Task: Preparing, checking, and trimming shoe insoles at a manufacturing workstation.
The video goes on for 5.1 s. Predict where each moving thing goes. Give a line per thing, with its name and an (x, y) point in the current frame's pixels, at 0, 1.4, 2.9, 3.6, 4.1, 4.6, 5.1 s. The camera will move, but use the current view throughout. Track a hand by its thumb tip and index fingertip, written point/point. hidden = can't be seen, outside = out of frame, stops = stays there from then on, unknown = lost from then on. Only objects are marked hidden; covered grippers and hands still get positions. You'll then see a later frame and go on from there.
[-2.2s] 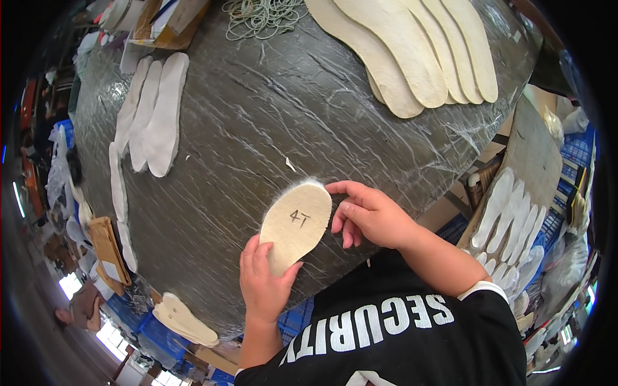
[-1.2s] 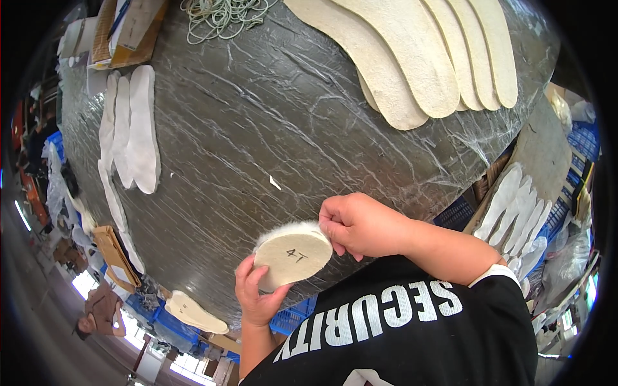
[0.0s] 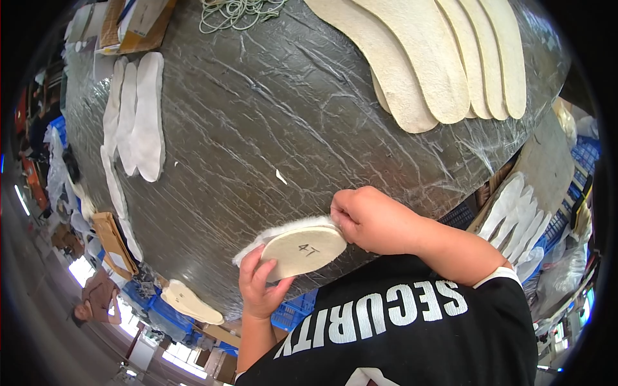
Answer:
cream insole marked 47: (299, 253) (299, 228) (289, 232) (249, 214) (315, 234) (319, 233) (329, 234)
white fleece insole liner: (284, 231) (284, 219) (306, 228) (324, 234) (331, 247) (296, 219) (297, 220)
left hand: (293, 276)/(273, 262) (304, 260)/(287, 233) (293, 242)/(288, 220) (249, 220)/(269, 204) (314, 270)/(294, 236) (313, 267)/(296, 240) (279, 269)/(280, 257)
right hand: (333, 216)/(340, 218) (339, 277)/(327, 269) (292, 268)/(305, 238) (331, 257)/(319, 235) (317, 261)/(321, 237) (354, 260)/(356, 232) (318, 266)/(282, 245)

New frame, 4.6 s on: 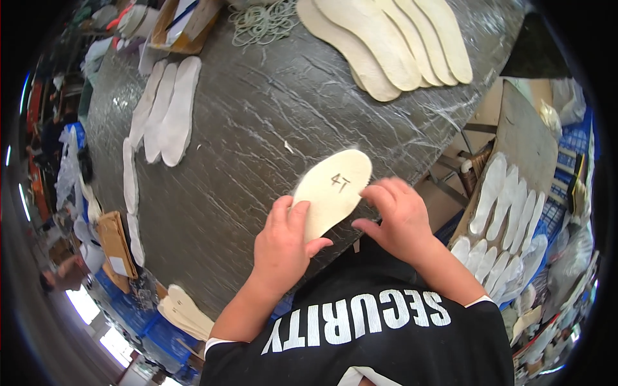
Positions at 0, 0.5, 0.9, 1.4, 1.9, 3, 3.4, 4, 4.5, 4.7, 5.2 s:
cream insole marked 47: (323, 201) (332, 196) (320, 202) (331, 191) (333, 188) (332, 184) (331, 183) (324, 209) (337, 209) (334, 208) (331, 209)
white fleece insole liner: (303, 187) (304, 188) (308, 186) (305, 185) (305, 184) (301, 181) (300, 180) (313, 197) (321, 200) (319, 199) (315, 199)
left hand: (319, 238)/(303, 204) (285, 243)/(287, 231) (289, 213)/(292, 212) (299, 215)/(305, 214) (301, 213)/(307, 213) (293, 211)/(296, 212) (299, 214)/(299, 213) (303, 238)/(292, 232) (318, 231)/(303, 220) (317, 223)/(307, 220) (311, 218)/(305, 217)
right hand: (357, 228)/(356, 199) (324, 235)/(290, 207) (308, 215)/(303, 207) (314, 196)/(313, 188) (316, 191)/(315, 184) (312, 184)/(308, 178) (310, 185)/(307, 179) (334, 214)/(309, 182) (338, 205)/(325, 189) (337, 212)/(323, 191) (339, 224)/(316, 191)

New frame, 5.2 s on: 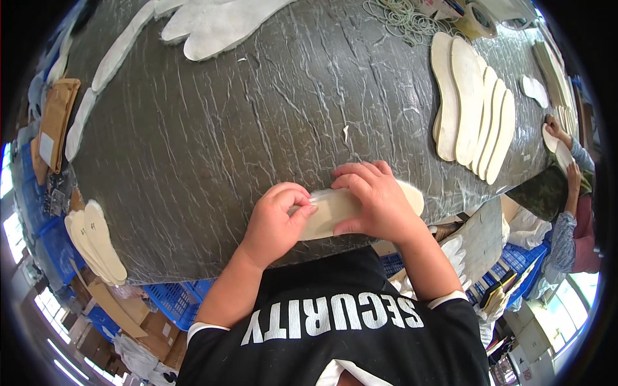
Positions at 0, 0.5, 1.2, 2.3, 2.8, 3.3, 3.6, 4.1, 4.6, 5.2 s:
cream insole marked 47: (340, 212) (343, 204) (477, 234) (317, 200) (312, 207) (309, 198) (309, 200) (310, 196) (305, 198) (313, 196)
white fleece insole liner: (328, 194) (327, 192) (334, 201) (305, 179) (293, 189) (291, 182) (294, 183) (275, 188) (276, 190) (279, 185)
left hand: (311, 210)/(306, 206) (281, 212)/(288, 221) (269, 193)/(265, 193) (250, 248)/(248, 226) (263, 244)/(258, 228) (257, 217)/(252, 208) (263, 219)/(255, 208) (242, 212)/(243, 203) (257, 206)/(257, 206) (261, 203)/(261, 205)
right hand: (338, 229)/(337, 188) (314, 243)/(293, 216) (538, 244)/(524, 244) (252, 244)/(248, 227) (353, 222)/(341, 157) (358, 226)/(355, 158) (359, 227)/(360, 163) (281, 218)/(271, 202) (287, 202)/(288, 195) (294, 195)/(292, 190)

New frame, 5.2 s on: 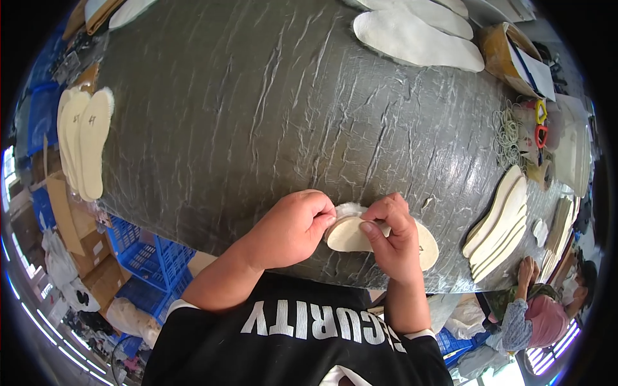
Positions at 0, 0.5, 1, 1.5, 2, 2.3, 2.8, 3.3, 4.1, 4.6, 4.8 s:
cream insole marked 47: (380, 238) (385, 238) (374, 238) (371, 248) (360, 244) (363, 267) (363, 268) (358, 254) (245, 207) (86, 126) (88, 123)
white fleece insole liner: (355, 211) (359, 210) (362, 218) (363, 235) (353, 256) (359, 274) (362, 285) (355, 272) (246, 229) (95, 108) (97, 112)
white fleece insole liner: (132, 10) (132, 10) (132, 10) (132, 10) (132, 10) (132, 10) (132, 10) (132, 10) (132, 10) (132, 10) outside
left hand: (328, 217)/(327, 219) (330, 219)/(331, 219) (315, 233)/(313, 212) (323, 240)/(326, 219) (311, 185)/(320, 178) (348, 278)/(354, 222) (332, 235)/(329, 232) (322, 223)/(325, 219) (201, 204)/(193, 195) (130, 110)/(127, 108) (184, 6)/outside
right hand: (360, 226)/(365, 223) (359, 222)/(364, 213) (357, 238)/(369, 208) (359, 250)/(368, 238) (360, 283)/(347, 222) (351, 297)/(334, 234) (342, 288)/(329, 230) (342, 257)/(338, 232) (406, 224)/(416, 207) (370, 199)/(378, 191) (366, 204)/(376, 196)

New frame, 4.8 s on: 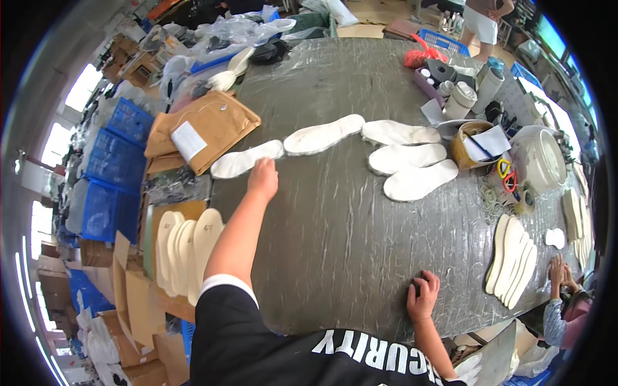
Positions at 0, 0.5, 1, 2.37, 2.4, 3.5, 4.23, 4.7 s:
white fleece insole liner: (247, 159) (342, 257) (396, 305) (484, 330) (484, 330) (444, 304) stops
cream insole marked 47: (510, 255) (510, 255) (510, 255) (555, 274) (550, 278) (410, 302) stops
left hand: (268, 172)/(266, 166) (316, 295)/(321, 293) (333, 301)/(335, 303) (515, 259)/(508, 259) (518, 257)/(512, 263) (387, 315)/(414, 285) stops
right hand: (410, 288)/(414, 280) (414, 271)/(419, 264) (418, 290)/(417, 285) (544, 305)/(548, 299) (535, 310)/(540, 304) (431, 323)/(430, 309) (432, 322)/(429, 308) (432, 324)/(435, 309)

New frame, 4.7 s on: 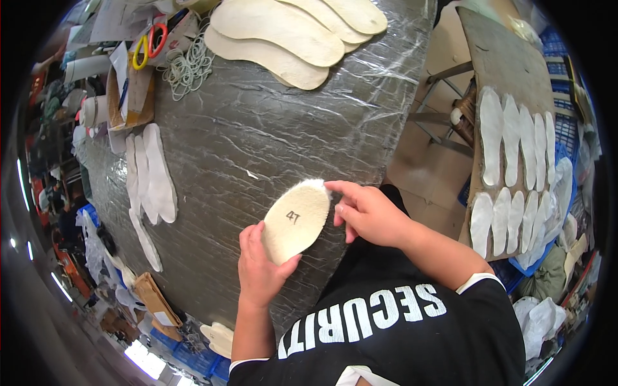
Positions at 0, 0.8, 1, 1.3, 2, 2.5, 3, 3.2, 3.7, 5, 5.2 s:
white fleece insole liner: (305, 190) (271, 233) (263, 246) (276, 236) (268, 234) (267, 235) (268, 226) (273, 222) hidden (291, 235) (292, 237)
cream insole marked 47: (294, 223) (262, 240) (239, 249) (230, 270) (249, 259) (246, 258) (250, 250) (254, 245) (250, 238) (251, 239) (255, 237)
left hand: (295, 258)/(261, 223) (274, 283)/(266, 266) (258, 271)/(259, 260) (279, 257)/(284, 254) (277, 253)/(280, 251) (277, 256)/(280, 253) (276, 260)/(274, 259) (278, 261)/(276, 260) (308, 247)/(281, 230) (290, 249)/(277, 241) (288, 241)/(276, 238)
right hand: (338, 210)/(325, 187) (305, 260)/(269, 233) (282, 265)/(271, 258) (285, 249)/(278, 248) (285, 225)/(280, 221) (283, 226)/(276, 225) (291, 214)/(273, 206) (295, 212)/(285, 204) (294, 198)/(282, 187) (313, 218)/(295, 208) (304, 217)/(294, 203)

